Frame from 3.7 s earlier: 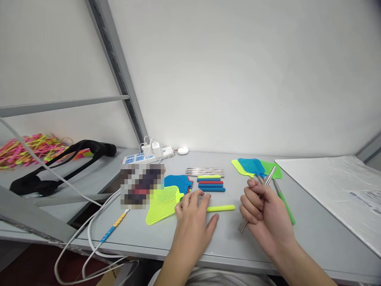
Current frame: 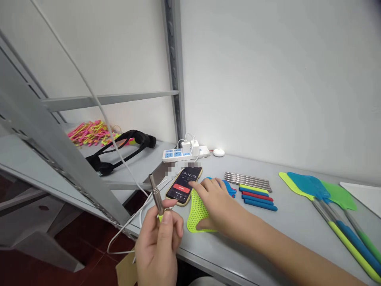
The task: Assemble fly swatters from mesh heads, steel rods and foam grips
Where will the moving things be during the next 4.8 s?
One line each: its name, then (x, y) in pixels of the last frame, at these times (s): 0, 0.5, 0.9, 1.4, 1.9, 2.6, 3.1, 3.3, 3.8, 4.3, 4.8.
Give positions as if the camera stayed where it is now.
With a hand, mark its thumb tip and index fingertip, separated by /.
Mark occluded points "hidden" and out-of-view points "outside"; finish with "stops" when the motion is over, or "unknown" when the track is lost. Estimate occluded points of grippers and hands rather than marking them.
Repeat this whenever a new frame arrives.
yellow-green foam grip: (160, 220) (257, 266) (285, 285) (288, 285) (287, 268) hidden hidden hidden (234, 194) (186, 229) (172, 208)
telescopic steel rod: (157, 198) (278, 241) (311, 264) (311, 261) (315, 247) (324, 254) (331, 260) (343, 249) outside (317, 253) outside
yellow-green mesh head: (201, 211) outside outside outside outside outside outside outside hidden hidden hidden
left hand: (169, 208)/(173, 204) (284, 261)/(278, 253) (320, 285)/(307, 272) outside/(313, 278) (324, 262)/(317, 281) (327, 262)/outside (328, 266)/(330, 278) (288, 251)/(285, 267) (266, 220)/(268, 213) (292, 230)/(298, 255) (246, 204)/(254, 219)
right hand: (198, 229)/(190, 184) outside outside outside outside/(375, 232) (355, 231)/(342, 244) (348, 248)/(324, 249) outside outside outside/(342, 253) outside

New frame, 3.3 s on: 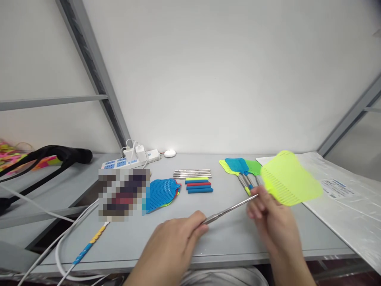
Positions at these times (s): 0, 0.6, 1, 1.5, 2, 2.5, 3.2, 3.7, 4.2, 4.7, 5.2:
yellow-green foam grip: hidden (149, 194) (79, 247) (58, 232) (113, 235) (115, 231) (172, 207) (229, 205) (264, 203) hidden hidden
telescopic steel rod: (231, 208) (258, 198) (211, 218) (246, 207) (255, 211) (225, 204) (207, 203) (278, 161) (254, 180) hidden hidden
yellow-green mesh head: (290, 179) (370, 202) (314, 200) (314, 192) (315, 185) (315, 180) (264, 198) (269, 134) (248, 166) (246, 166) (244, 167)
blue foam grip: (200, 191) (200, 191) (200, 191) (200, 191) (200, 191) (200, 191) (200, 191) (200, 191) (200, 192) (202, 201) (203, 207)
left hand: (202, 225)/(201, 239) (177, 208)/(180, 201) (192, 208)/(204, 225) (157, 200)/(170, 210) (122, 218)/(140, 232) (118, 213)/(136, 224) (174, 195)/(191, 199) (208, 201)/(209, 192) (202, 207)/(205, 191) (198, 206)/(199, 199) (194, 216)/(201, 208)
right hand: (264, 188)/(258, 193) (262, 190)/(248, 195) (239, 203)/(228, 211) (321, 186)/(322, 196) (317, 191)/(296, 191) (312, 187)/(272, 169) (236, 201)/(226, 189) (277, 173)/(272, 170) (257, 182)/(254, 180) (222, 161)/(223, 156) (185, 167)/(186, 163)

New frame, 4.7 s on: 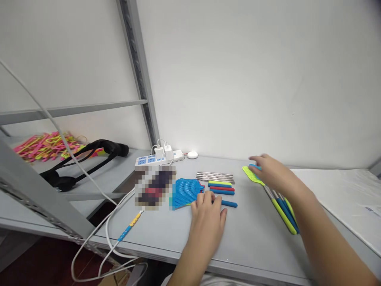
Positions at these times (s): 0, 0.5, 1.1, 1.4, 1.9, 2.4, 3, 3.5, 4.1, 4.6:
blue foam grip: (225, 203) (226, 210) (222, 210) (223, 211) (225, 219) (209, 230) (203, 238) (184, 210) (151, 228) (221, 232)
telescopic steel rod: hidden (212, 171) (241, 173) (237, 178) (248, 185) (240, 190) (230, 196) (188, 190) (150, 196) (233, 214)
blue mesh head: (187, 191) (187, 191) (187, 191) (187, 191) (187, 191) (187, 191) (187, 191) (187, 191) (182, 200) (332, 200)
left hand: (223, 208)/(224, 201) (219, 217)/(226, 210) (226, 211)/(226, 208) (225, 211)/(225, 208) (231, 217)/(236, 214) (187, 196)/(203, 197) (177, 200)/(197, 212) (186, 209)/(192, 218) (153, 202)/(161, 203) (229, 227)/(236, 235)
right hand: (249, 166)/(249, 161) (208, 168)/(208, 165) (237, 176)/(242, 171) (232, 181)/(236, 180) (237, 177)/(236, 186) (253, 176)/(249, 222) (229, 176)/(227, 220) (182, 180)/(177, 188) (185, 211)/(177, 204) (313, 182)/(304, 178)

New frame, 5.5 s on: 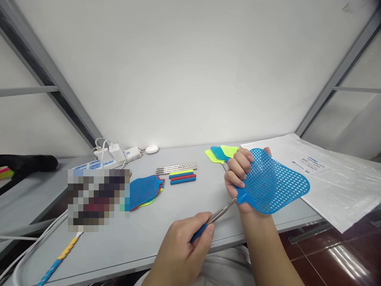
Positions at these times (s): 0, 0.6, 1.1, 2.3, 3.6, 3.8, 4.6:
blue foam grip: (199, 232) (196, 239) (193, 245) hidden (143, 219) (138, 220) (6, 265)
telescopic steel rod: (221, 212) (218, 218) (219, 221) (190, 203) (212, 194) (216, 194) (207, 199)
blue mesh head: (271, 182) (265, 182) (265, 183) (220, 162) (282, 165) (282, 174) hidden
left hand: (214, 225)/(215, 237) (211, 232)/(211, 246) (211, 233)/(219, 242) (182, 218)/(187, 221) (160, 215)/(167, 207) (166, 265)/(175, 260) (103, 218)/(112, 250)
right hand: (267, 149)/(254, 163) (259, 150)/(250, 163) (257, 150)/(248, 164) (212, 176)/(197, 176) (221, 185)/(212, 193) (230, 185)/(219, 190) (274, 169)/(267, 173)

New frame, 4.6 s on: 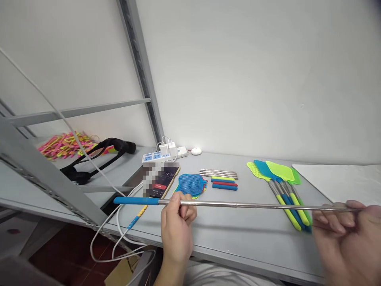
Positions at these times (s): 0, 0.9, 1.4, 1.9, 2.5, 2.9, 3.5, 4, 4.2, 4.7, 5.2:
blue foam grip: (136, 201) (130, 197) hidden hidden (140, 194) (150, 187) (164, 197) (220, 203) (240, 204) (343, 196) (296, 208)
telescopic steel rod: (265, 207) (254, 212) (244, 205) (247, 205) (237, 205) (241, 203) (242, 202) (260, 206) (278, 201) (328, 175) (284, 184)
blue mesh head: hidden hidden hidden hidden outside outside outside (357, 203) outside (322, 138) (273, 163)
left hand: (180, 192)/(183, 219) (193, 191)/(203, 213) unknown
right hand: (361, 201)/(346, 203) (276, 205)/(265, 213) (335, 203)/(312, 208) (346, 207)/(321, 206) outside/(352, 202) (359, 226)/(327, 205) (359, 207)/(337, 196) (295, 209)/(274, 199) (279, 205)/(265, 196) (326, 184)/(323, 185) (295, 188)/(287, 184)

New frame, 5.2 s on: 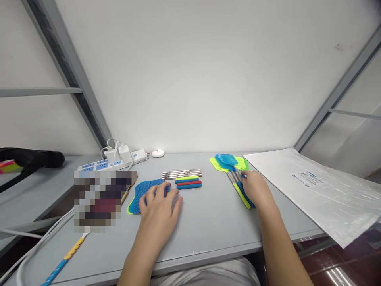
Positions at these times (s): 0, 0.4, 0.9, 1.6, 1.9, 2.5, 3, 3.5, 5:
blue foam grip: (248, 193) (247, 195) (245, 196) (240, 198) (235, 201) (235, 201) (235, 201) (235, 201) hidden
telescopic steel rod: (238, 175) (237, 175) hidden hidden hidden hidden (223, 185) (223, 185) hidden
blue foam grip: (189, 187) (190, 187) (188, 199) (175, 203) (181, 211) (180, 221) (162, 237) (160, 253) (172, 241)
telescopic steel rod: hidden hidden (182, 173) (201, 139) (197, 164) (203, 183) (201, 195) (201, 216) (196, 209)
blue mesh head: (147, 193) (147, 193) (147, 193) (147, 193) (147, 193) (147, 193) (147, 193) (147, 193) (273, 194)
left hand: (177, 198)/(178, 194) (190, 200)/(191, 190) (180, 206)/(182, 201) (178, 204)/(177, 195) (182, 210)/(185, 204) (194, 214)/(189, 210) (134, 204)/(159, 200) (119, 217)/(150, 214) (184, 229)/(188, 221)
right hand: (246, 177)/(241, 174) (241, 177)/(240, 174) (181, 166)/(182, 164) (196, 148)/(196, 146) (187, 170)/(192, 168) (196, 158)/(195, 177) (204, 165)/(198, 188) (182, 197)/(162, 220) (255, 175)/(254, 176)

